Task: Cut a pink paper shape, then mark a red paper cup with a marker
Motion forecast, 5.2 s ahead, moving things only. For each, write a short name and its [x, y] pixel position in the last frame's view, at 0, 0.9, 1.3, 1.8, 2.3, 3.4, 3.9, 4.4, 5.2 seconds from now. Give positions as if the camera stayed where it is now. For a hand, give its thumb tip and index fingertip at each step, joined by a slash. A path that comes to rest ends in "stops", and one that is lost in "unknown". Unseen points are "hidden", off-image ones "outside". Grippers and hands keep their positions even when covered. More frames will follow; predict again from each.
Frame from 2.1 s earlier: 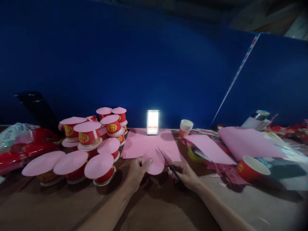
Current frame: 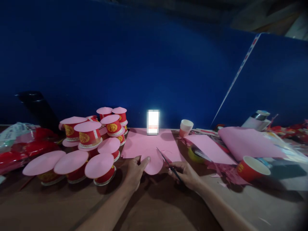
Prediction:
pink paper circle: [152, 161] [151, 161] [151, 160] [152, 157] [152, 155] [150, 155] [141, 167] stops
black-handled scissors: [170, 166] [169, 166] [171, 166] [177, 160] [176, 160] [179, 155] [174, 182] [170, 191] [164, 204]
left hand: [150, 157]/[150, 156] [149, 157]/[149, 155] [149, 156]/[149, 155] [149, 157]/[149, 155] [151, 158]/[149, 152] [152, 162]/[150, 157] [141, 174]/[138, 165] [141, 174]/[138, 164] [142, 176]/[141, 165]
right hand: [169, 172]/[165, 168] [169, 173]/[165, 168] [169, 170]/[166, 168] [171, 161]/[171, 155] [172, 158]/[174, 153] [176, 158]/[179, 156] [183, 192]/[183, 182] [178, 204]/[174, 186] [160, 184]/[160, 178]

